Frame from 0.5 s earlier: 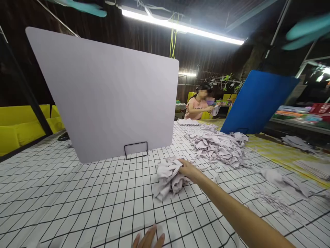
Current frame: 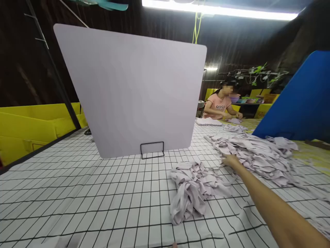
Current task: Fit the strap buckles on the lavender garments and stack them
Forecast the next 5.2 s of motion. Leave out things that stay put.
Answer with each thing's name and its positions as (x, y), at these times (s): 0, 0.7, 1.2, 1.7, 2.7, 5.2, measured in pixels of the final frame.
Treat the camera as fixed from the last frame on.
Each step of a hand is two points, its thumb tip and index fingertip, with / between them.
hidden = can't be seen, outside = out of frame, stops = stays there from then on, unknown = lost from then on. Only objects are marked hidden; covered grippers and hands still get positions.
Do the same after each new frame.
bunch of crumpled lavender garments: (193, 187) (193, 187) (185, 200) outside stops
lavender strapped garment: hidden (181, 199) (174, 188) (172, 180) hidden hidden
right hand: (214, 152)/(216, 150) (201, 219)/(191, 217) (186, 181)/(184, 180) (180, 166)/(182, 162) unknown

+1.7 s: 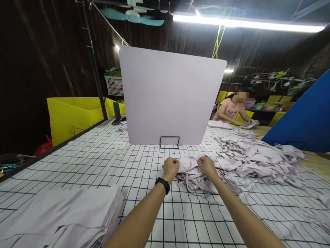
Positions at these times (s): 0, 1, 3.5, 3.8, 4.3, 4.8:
lavender strapped garment: (188, 165) outside hidden outside outside outside
left hand: (177, 164)/(180, 166) (206, 231)/(194, 235) (133, 230)/(137, 213) (192, 225)/(189, 212) outside/(208, 203) outside
right hand: (195, 157)/(196, 154) (203, 233)/(188, 197) unknown

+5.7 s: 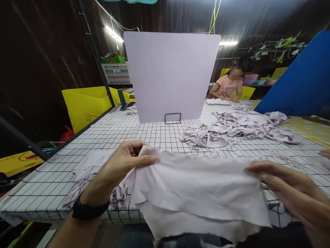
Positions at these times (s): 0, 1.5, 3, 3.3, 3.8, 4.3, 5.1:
lavender strapped garment: (199, 193) (197, 179) (187, 167) (187, 169) (192, 170) (190, 168) (191, 163)
left hand: (158, 160)/(150, 154) (166, 153)/(156, 153) (221, 201)/(220, 190) (220, 200)/(221, 191) (219, 216)/(226, 220) (215, 208)/(217, 214) (200, 174)/(200, 177)
right hand: (254, 171)/(247, 169) (223, 162)/(225, 162) outside outside (231, 219)/(224, 215) (216, 212)/(211, 218) (209, 176)/(209, 186)

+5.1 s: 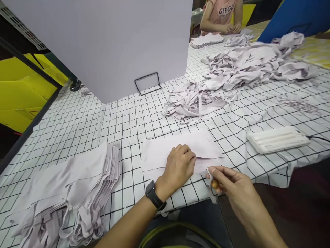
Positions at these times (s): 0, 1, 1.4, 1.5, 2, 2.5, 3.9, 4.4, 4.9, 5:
lavender strapped garment: (180, 148) (177, 149) (177, 148) (176, 148) (181, 150) (182, 158) (174, 179) (176, 170) (179, 162) (180, 158)
left hand: (194, 158)/(195, 161) (199, 157)/(198, 165) (197, 158)/(197, 165) (196, 157)/(197, 165) (195, 167)/(199, 164) (166, 189)/(172, 187) (173, 241)/(181, 242) (174, 232)/(178, 241) (168, 187)/(172, 184) (165, 175)/(170, 170)
right hand: (207, 166)/(207, 174) (199, 155)/(204, 166) (197, 155)/(206, 168) (197, 154)/(207, 168) (208, 175)/(210, 173) (163, 219)/(165, 217) outside/(183, 223) (178, 228)/(174, 220) (174, 208)/(179, 216) (173, 198)/(178, 207)

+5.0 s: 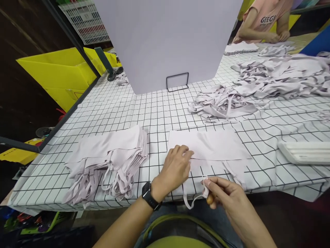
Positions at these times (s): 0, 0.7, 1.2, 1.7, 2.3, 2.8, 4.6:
lavender strapped garment: (207, 149) (203, 143) (201, 142) (201, 142) (201, 145) (208, 148) hidden
left hand: (188, 163)/(194, 160) (189, 154)/(193, 156) (190, 155)/(192, 156) (190, 154)/(190, 160) (171, 160)/(181, 160) (170, 136)/(169, 134) outside
right hand: (202, 178)/(202, 190) (191, 156)/(196, 169) (192, 151)/(198, 163) (188, 152)/(196, 162) (229, 143)/(230, 151) (234, 132)/(236, 136) (145, 172)/(149, 154)

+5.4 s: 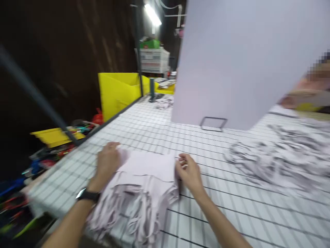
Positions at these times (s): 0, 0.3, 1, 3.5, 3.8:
lavender strapped garment: hidden hidden (328, 170) outside outside
left hand: (119, 151)/(123, 147) (147, 163)/(148, 153) (290, 171)/(287, 174) (323, 244)/(318, 221) (292, 180)/(277, 194)
right hand: (179, 163)/(178, 158) (241, 166)/(238, 165) outside outside/(305, 222) outside

